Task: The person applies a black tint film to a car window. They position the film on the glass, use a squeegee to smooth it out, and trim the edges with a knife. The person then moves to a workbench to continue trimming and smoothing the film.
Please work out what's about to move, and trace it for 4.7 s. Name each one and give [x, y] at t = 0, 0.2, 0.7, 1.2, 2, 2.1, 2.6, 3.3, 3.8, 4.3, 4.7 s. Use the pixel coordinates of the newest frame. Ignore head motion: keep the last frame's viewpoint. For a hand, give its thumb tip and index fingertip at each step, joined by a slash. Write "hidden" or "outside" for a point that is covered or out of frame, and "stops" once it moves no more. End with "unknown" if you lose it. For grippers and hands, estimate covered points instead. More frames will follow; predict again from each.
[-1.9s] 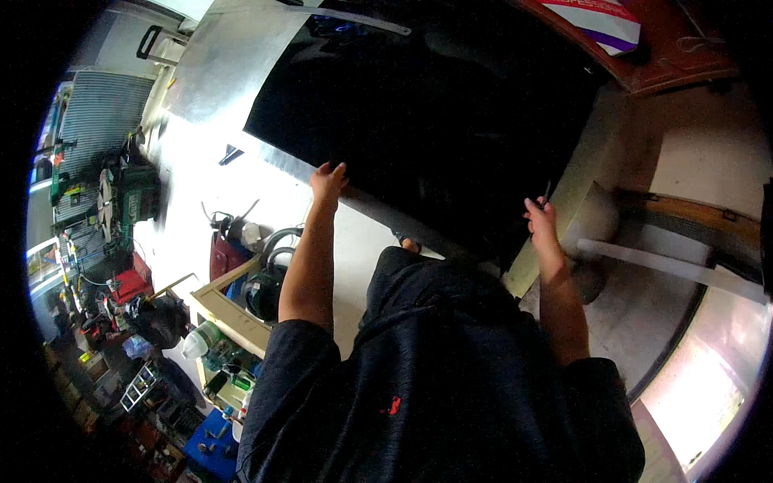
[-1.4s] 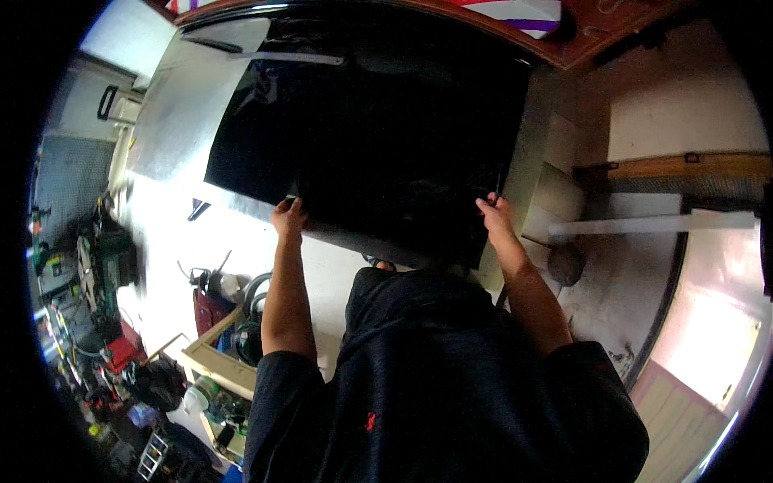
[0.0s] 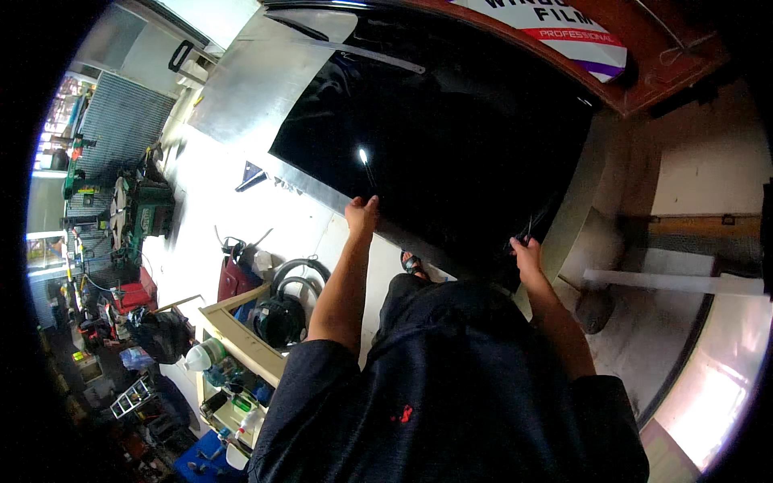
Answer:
cut piece of black tint film: [453, 181] [453, 183] [459, 183] [496, 177] [480, 31] [398, 62] [434, 136] [466, 170] hidden hidden hidden
slim utility knife: [528, 235] [528, 233] [526, 235] [551, 203] [633, 64] [644, 33] [541, 42] [509, 186] [440, 246] [400, 226] [381, 232]
left hand: [375, 196]/[370, 204] [378, 201]/[374, 208] [392, 201]/[386, 207] [476, 162]/[473, 157] [273, 1]/outside [171, 149]/[193, 82] [485, 242]/[494, 238] [414, 265]/[413, 263] [301, 236]/[302, 233] [275, 172]/[277, 167] [301, 87]/[309, 78]
right hand: [513, 239]/[515, 241] [514, 238]/[517, 241] [512, 237]/[516, 240] [524, 232]/[523, 232] [672, 117]/[653, 100] [635, 57]/[612, 55] [528, 56]/[530, 55] [498, 187]/[499, 189] [430, 247]/[432, 245] [386, 229]/[392, 224] [401, 249]/[407, 249]

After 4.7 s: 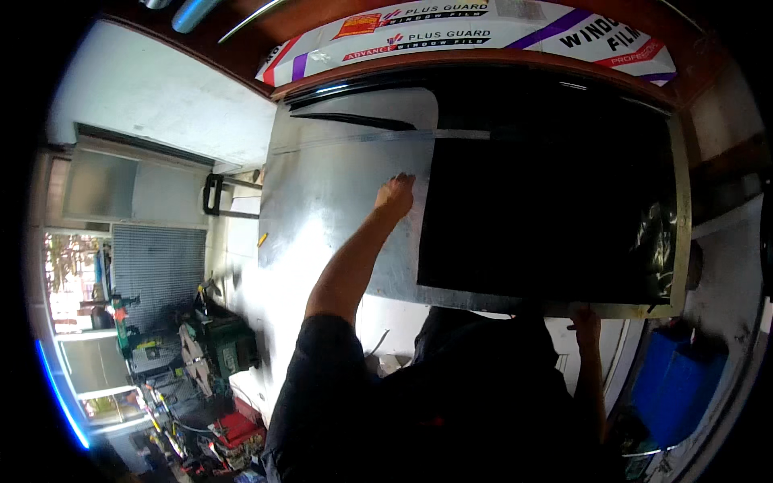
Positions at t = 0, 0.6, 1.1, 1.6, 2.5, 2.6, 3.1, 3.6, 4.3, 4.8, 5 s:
partly unrolled roll of black tint film: [537, 199] [537, 199] [537, 199] [537, 199] [551, 196] [553, 196] [554, 197] [559, 219] [562, 209] [482, 168] [456, 161]
slim utility knife: [563, 313] [546, 335] [530, 355] [547, 351] hidden hidden hidden hidden hidden hidden hidden
long steel ruler: [380, 135] [382, 141] [311, 149] [332, 139] [264, 149] stops
narrow black film offcut: [356, 120] [356, 120] [324, 144] [344, 130] [327, 119] stops
left hand: [411, 192]/[415, 178] [420, 146]/[423, 135] [324, 142]/[326, 136] [344, 146]/[344, 129] [422, 242]/[403, 223] [424, 241]/[404, 223] [430, 254]/[422, 255] [458, 302]/[447, 301] [354, 208]/[353, 206] [304, 150]/[308, 150] [297, 153]/[300, 153]
right hand: [572, 315]/[574, 312] [546, 366]/[549, 361] [534, 346]/[536, 345] [537, 347]/[541, 345] [619, 291]/[616, 292] [621, 288]/[618, 288] [616, 312]/[616, 317] [643, 326]/[640, 324] [629, 325]/[628, 324] [580, 294]/[585, 292] [553, 275]/[562, 274]

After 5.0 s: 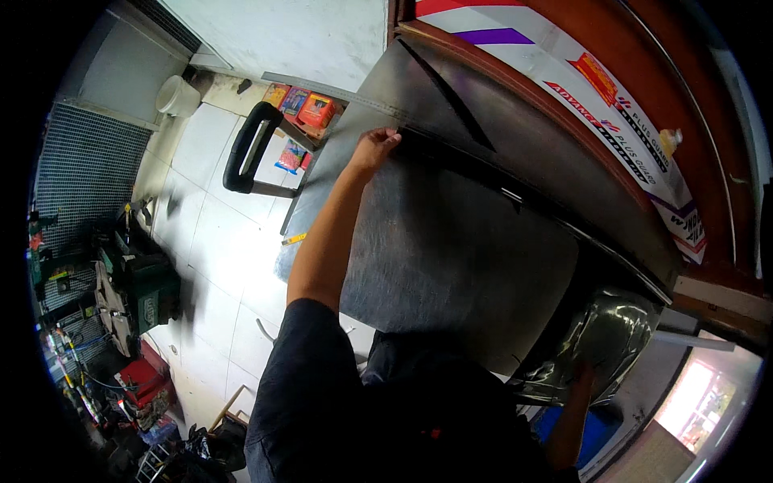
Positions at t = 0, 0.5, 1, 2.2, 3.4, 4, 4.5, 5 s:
partly unrolled roll of black tint film: [586, 278] [562, 242] [562, 211] [594, 226] [616, 228] [623, 232] stops
slim utility knife: hidden hidden [618, 260] [632, 232] [683, 254] [691, 255] [703, 257] [711, 262]
left hand: [400, 137]/[400, 138] [403, 126]/[398, 137] [406, 80]/[396, 89] [412, 42]/[414, 56] [412, 18]/[431, 26] outside/[432, 6] outside outside
right hand: [581, 367]/[583, 365] [624, 278]/[615, 272] [637, 257]/[627, 250] [648, 235]/[643, 232] [695, 263]/[693, 256] [705, 268]/[704, 261] [717, 269]/[712, 266] [724, 272]/[719, 271]

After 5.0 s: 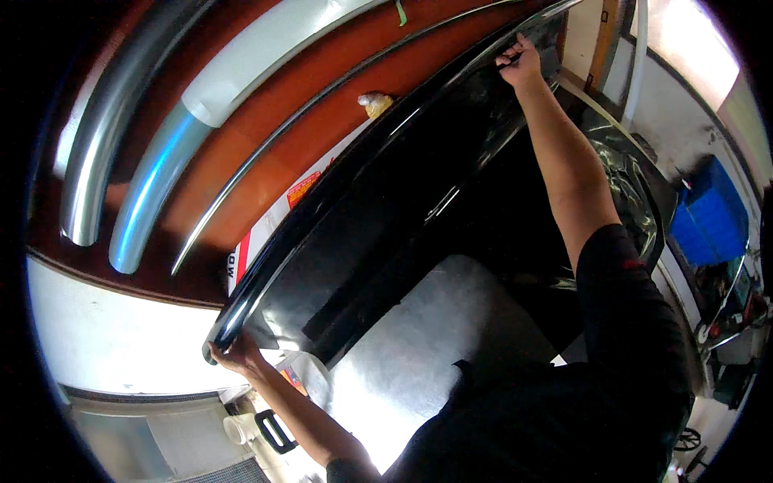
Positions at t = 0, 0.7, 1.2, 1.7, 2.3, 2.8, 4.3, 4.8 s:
partly unrolled roll of black tint film: [441, 205] [439, 204] [457, 192] [446, 198] [427, 212] [439, 213] [463, 201] [457, 212]
slim utility knife: [510, 60] [526, 47] [515, 47] [520, 56] [530, 64] [538, 69] [542, 90] [547, 92]
left hand: [209, 340]/[216, 326] [199, 344]/[206, 327] [193, 341]/[203, 327] [209, 352]/[217, 338] [221, 352]/[226, 342] [221, 349]/[231, 338] [247, 354]/[252, 343] [244, 359]/[251, 351]
right hand: [523, 36]/[520, 46] [530, 23]/[530, 30] [524, 21]/[523, 26] [527, 35]/[527, 39] [536, 41]/[535, 49] [542, 45]/[533, 41] [552, 59]/[550, 67] [557, 64]/[548, 66]

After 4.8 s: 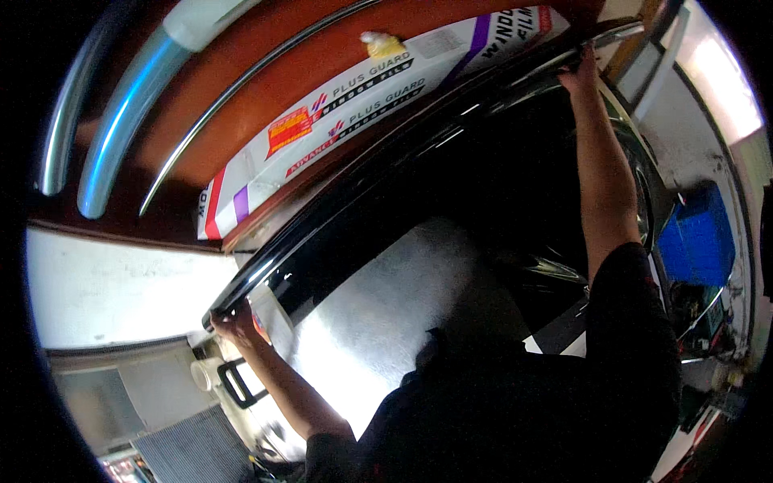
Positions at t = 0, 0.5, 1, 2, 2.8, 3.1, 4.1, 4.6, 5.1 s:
partly unrolled roll of black tint film: [453, 169] [469, 170] [483, 176] [461, 183] [459, 182] [461, 183] [471, 177] [470, 164] [497, 204]
slim utility knife: [570, 68] [580, 71] [570, 71] hidden hidden hidden hidden hidden [544, 142]
left hand: [209, 306]/[216, 296] [201, 310]/[216, 292] [210, 312]/[218, 303] [210, 309]/[218, 295] [217, 296]/[225, 284] [218, 298]/[225, 286] [242, 276]/[246, 277] [275, 262]/[259, 264] [283, 268]/[264, 260]
right hand: [587, 44]/[576, 44] [589, 50]/[578, 45] [585, 48]/[575, 49] [593, 49]/[578, 41] [590, 50]/[572, 45] [589, 49]/[568, 41] [550, 64]/[549, 67] [536, 71]/[540, 73] [533, 142]/[539, 139]

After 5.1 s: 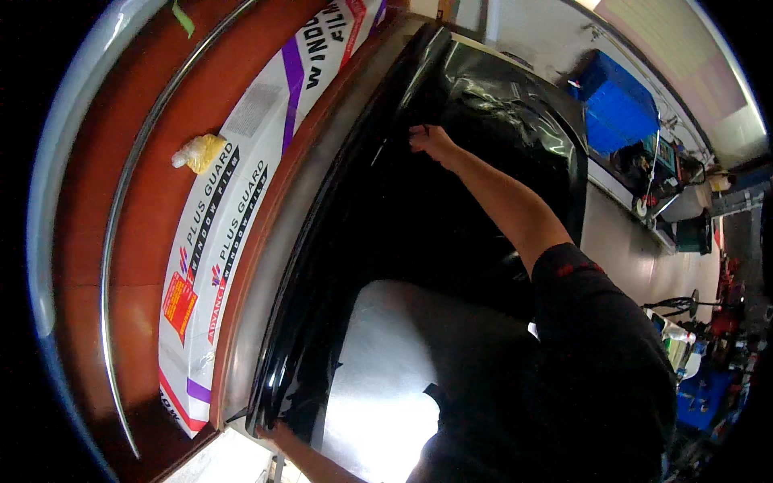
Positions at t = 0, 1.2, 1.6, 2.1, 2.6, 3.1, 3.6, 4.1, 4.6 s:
partly unrolled roll of black tint film: [411, 217] [470, 197] [475, 194] [480, 176] [476, 173] [476, 164] [460, 177] [478, 177] [483, 169]
slim utility knife: [420, 133] [586, 250] [581, 220] [586, 209] [587, 213] [585, 195] [547, 113] [447, 81] hidden
left hand: [273, 413]/[253, 418] [397, 255]/[390, 246] [364, 194]/[362, 197] [336, 167]/[341, 170] [323, 169]/[320, 172] [331, 160]/[321, 169] [401, 221]/[373, 220] [473, 223]/[449, 232] [556, 225]/[545, 242]
right hand: [410, 142]/[412, 133] [579, 243]/[572, 240] [571, 209]/[565, 208] [574, 202]/[575, 200] [576, 201]/[578, 198] [576, 199]/[577, 199] [546, 120]/[542, 118] [453, 80]/[443, 88] [420, 71]/[407, 79]

